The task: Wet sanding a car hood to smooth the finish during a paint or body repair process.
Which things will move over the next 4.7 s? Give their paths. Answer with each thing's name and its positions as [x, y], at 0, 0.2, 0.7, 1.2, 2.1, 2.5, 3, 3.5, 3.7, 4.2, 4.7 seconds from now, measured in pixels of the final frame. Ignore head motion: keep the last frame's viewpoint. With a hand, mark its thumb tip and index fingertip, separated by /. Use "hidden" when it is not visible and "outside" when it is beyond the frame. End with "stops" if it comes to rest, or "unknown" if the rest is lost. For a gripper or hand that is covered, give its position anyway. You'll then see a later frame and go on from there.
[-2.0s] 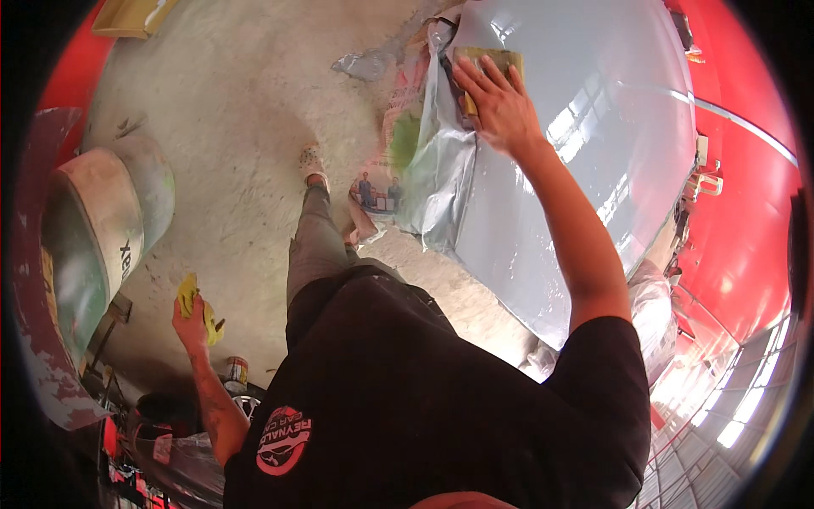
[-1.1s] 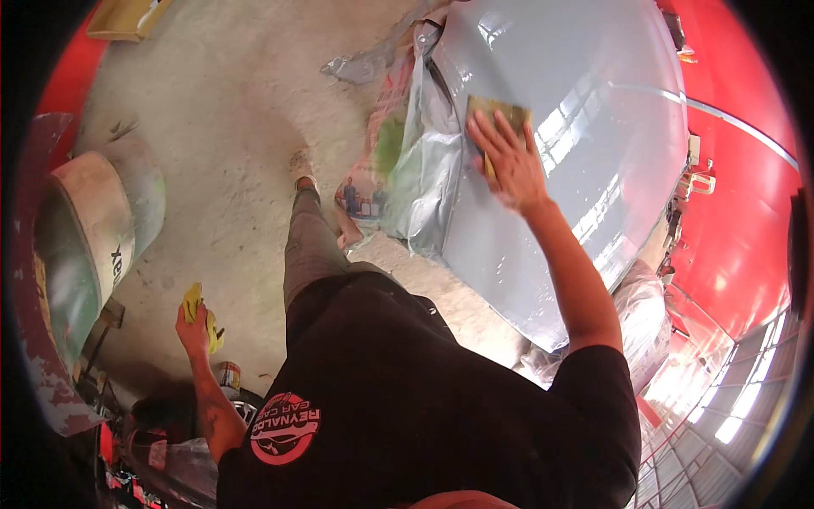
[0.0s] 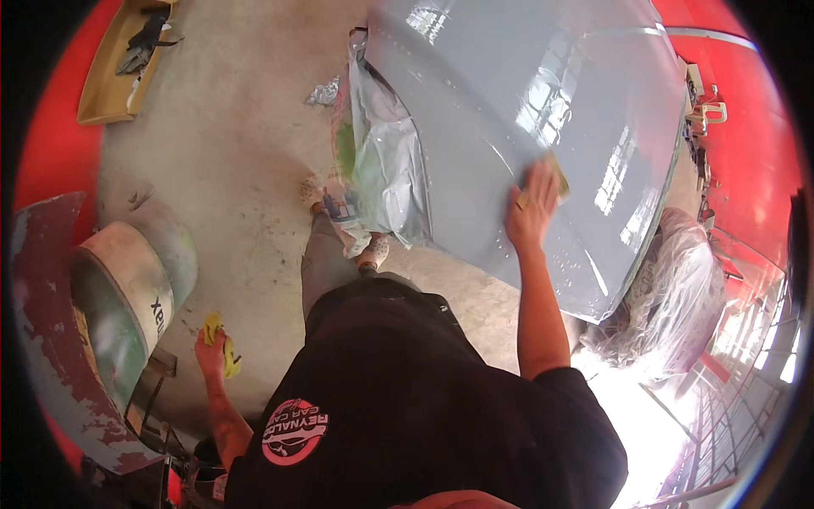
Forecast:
yellow cloth: [220, 342] [233, 348] [222, 335] [232, 339] [220, 347] [221, 336] [226, 357] [223, 349] [222, 360] [186, 307] [184, 313]
yellow sanding pad with dark sandpaper: [544, 182] [540, 181] [404, 9] [499, 235] [446, 126] [447, 118] [448, 107] [454, 161] [483, 241] [485, 221] [452, 216]
left hand: [219, 331]/[215, 326] [232, 337]/[227, 332] [222, 330]/[216, 322] [234, 328]/[229, 319] [223, 338]/[218, 330] [225, 331]/[218, 319] [226, 348]/[222, 342] [224, 339]/[220, 334] [223, 349]/[217, 344] [192, 303]/[186, 289] [192, 311]/[183, 298]
right hand: [510, 182]/[530, 157] [510, 186]/[532, 163] [362, 35]/[372, 9] [468, 251]/[477, 220] [424, 159]/[416, 122] unknown

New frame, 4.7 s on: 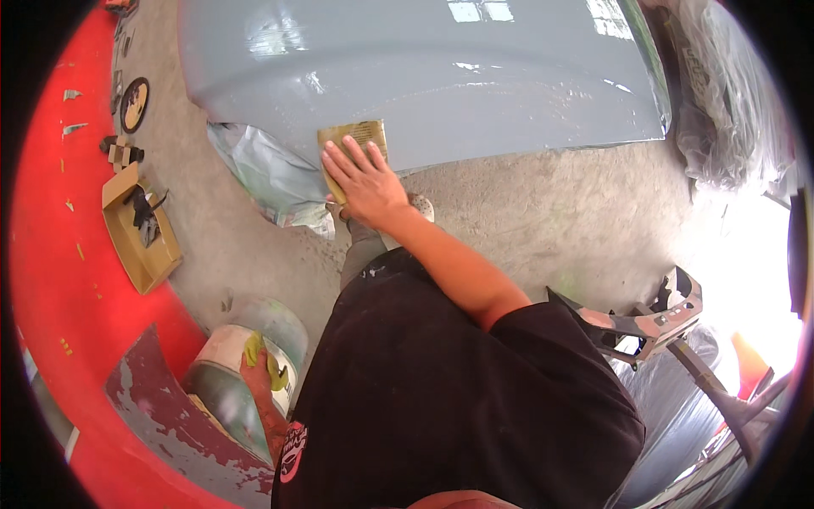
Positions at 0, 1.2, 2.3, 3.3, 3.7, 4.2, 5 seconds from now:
yellow cloth: [262, 359] [288, 370] [191, 293] [302, 102] [395, 98] [344, 102] [207, 258]
yellow sanding pad with dark sandpaper: [352, 149] [358, 126] [215, 85] [553, 86] [466, 84] [498, 86] [304, 104]
left hand: [264, 354]/[258, 350] [285, 362]/[282, 358] [195, 288]/[191, 281] [311, 99]/[297, 82] [387, 114]/[395, 68] [339, 117]/[340, 80] [206, 254]/[191, 239]
right hand: [332, 194]/[331, 148] [350, 171]/[331, 137] [222, 119]/[212, 97] [523, 77]/[548, 66] [442, 102]/[462, 74] [456, 82]/[486, 64] [285, 136]/[282, 101]

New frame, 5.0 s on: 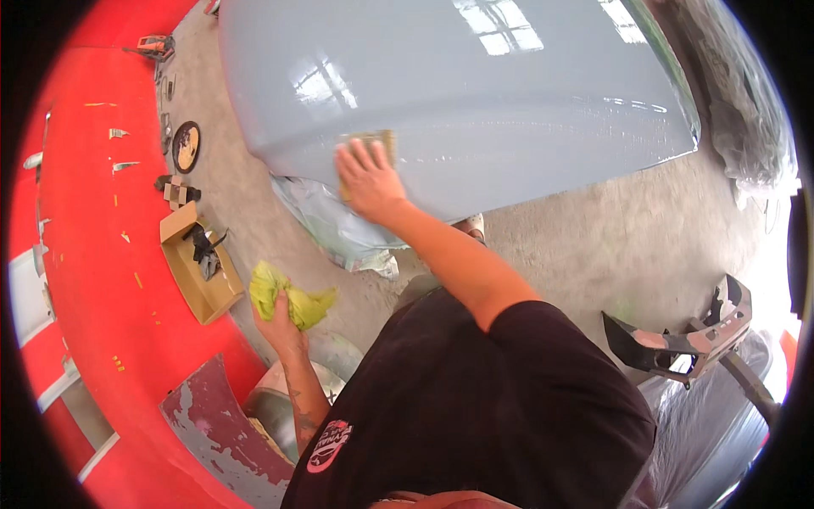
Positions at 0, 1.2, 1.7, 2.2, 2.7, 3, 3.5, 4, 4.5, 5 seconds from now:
yellow cloth: [282, 296] [272, 265] [304, 223] [370, 156] [469, 156] [519, 139] [428, 139] [268, 258] [247, 349] [236, 354]
yellow sanding pad with dark sandpaper: [366, 155] [401, 206] [491, 169] [640, 143] [633, 131] [630, 115] [623, 99] [448, 80] [313, 104] [302, 121]
left hand: [282, 293]/[266, 279] [266, 268]/[250, 244] [300, 222]/[286, 195] [391, 157]/[354, 122] [491, 172]/[478, 125] [538, 169]/[549, 130] [423, 153]/[430, 117] [261, 261]/[235, 235] [246, 349]/[228, 336] [236, 357]/[219, 343]
right hand: [351, 185]/[346, 153] [376, 233]/[383, 195] [451, 172]/[485, 144] [624, 131]/[642, 125] [614, 118]/[632, 109] [606, 99]/[629, 94] [597, 87]/[620, 77] [422, 101]/[430, 64] [290, 129]/[294, 95] [289, 136]/[290, 105]

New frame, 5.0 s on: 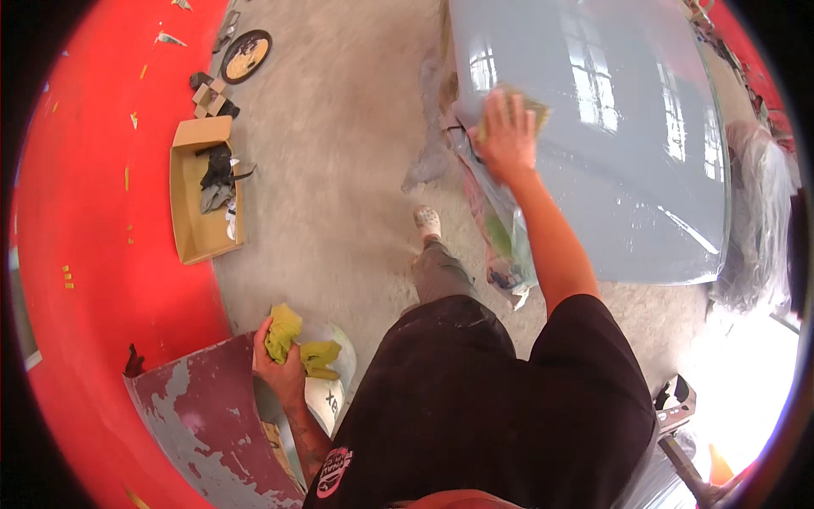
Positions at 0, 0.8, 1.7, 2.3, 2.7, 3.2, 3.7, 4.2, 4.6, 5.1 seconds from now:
yellow cloth: [294, 341] [258, 185] [336, 115] [431, 95] [591, 132] [586, 126] [583, 126] [585, 125] [621, 162] [628, 161]
yellow sanding pad with dark sandpaper: [511, 116] [489, 42] [389, 100] [578, 324] [567, 276] [577, 282] [563, 281] [590, 282] [650, 274] [662, 265]
left hand: [289, 343]/[270, 318] [255, 188]/[247, 157] [370, 94]/[359, 103] [474, 49]/[479, 61] [590, 136]/[596, 104] [559, 145]/[587, 108] [551, 146]/[587, 111] [555, 155]/[587, 114] [598, 191]/[623, 149] [607, 191]/[630, 149]
right hand: [487, 119]/[506, 92] [459, 67]/[460, 45] [391, 100]/[412, 100] [576, 309]/[583, 306] [558, 267]/[570, 277] [564, 272]/[575, 283] [553, 273]/[566, 283] [584, 277]/[595, 285] [643, 269]/[651, 273] [655, 263]/[663, 266]

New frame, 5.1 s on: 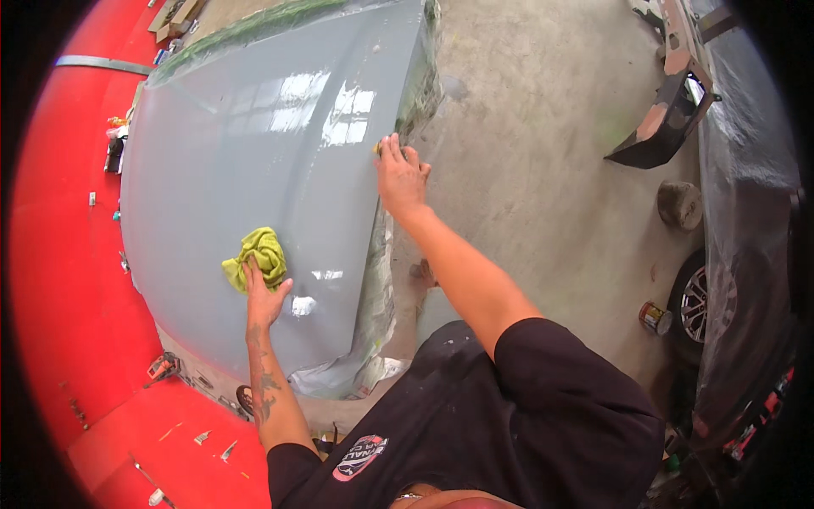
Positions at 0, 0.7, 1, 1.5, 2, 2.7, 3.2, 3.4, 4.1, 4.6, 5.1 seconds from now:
yellow cloth: [258, 258] [259, 276] [260, 280] [265, 280] [264, 281] [265, 287] [265, 284] [266, 286] [267, 285] hidden hidden
yellow sanding pad with dark sandpaper: [383, 146] [417, 22] [421, 14] [406, 25] [405, 27] [401, 28] [359, 37] [392, 28] [428, 20] [369, 40] [331, 45]
left hand: [289, 282]/[249, 253] [286, 299]/[252, 273] [286, 301]/[254, 278] [292, 295]/[259, 282] [292, 293]/[258, 285] stops
right hand: [378, 165]/[385, 141] [412, 32]/[420, 22] [421, 21]/[422, 11] [415, 30]/[413, 20] [414, 31]/[407, 20] [412, 30]/[394, 24] [375, 38]/[358, 32] [398, 33]/[381, 25] [437, 23]/[422, 12] [375, 49]/[366, 30] [339, 53]/[330, 38]

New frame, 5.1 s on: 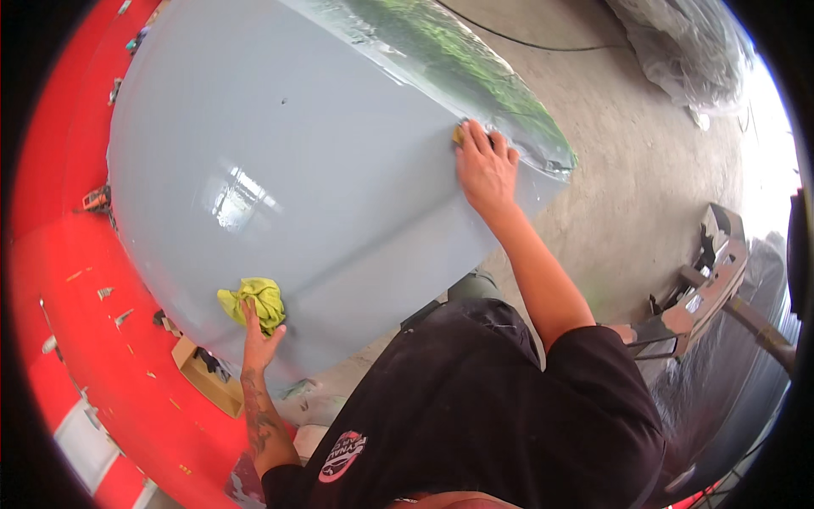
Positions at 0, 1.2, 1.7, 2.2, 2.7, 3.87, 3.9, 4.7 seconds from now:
yellow cloth: hidden [263, 312] [262, 300] [252, 288] [251, 288] [256, 295] [256, 295] [270, 304]
yellow sanding pad with dark sandpaper: [462, 134] [276, 10] [315, 29] [459, 124] [579, 181] [458, 122] [447, 115] outside
right hand: [460, 152]/[468, 123] [284, 11]/[286, 5] [321, 37]/[323, 30] [465, 141]/[469, 116] [573, 197]/[579, 177] [468, 139]/[462, 114] [459, 132]/[453, 108] outside

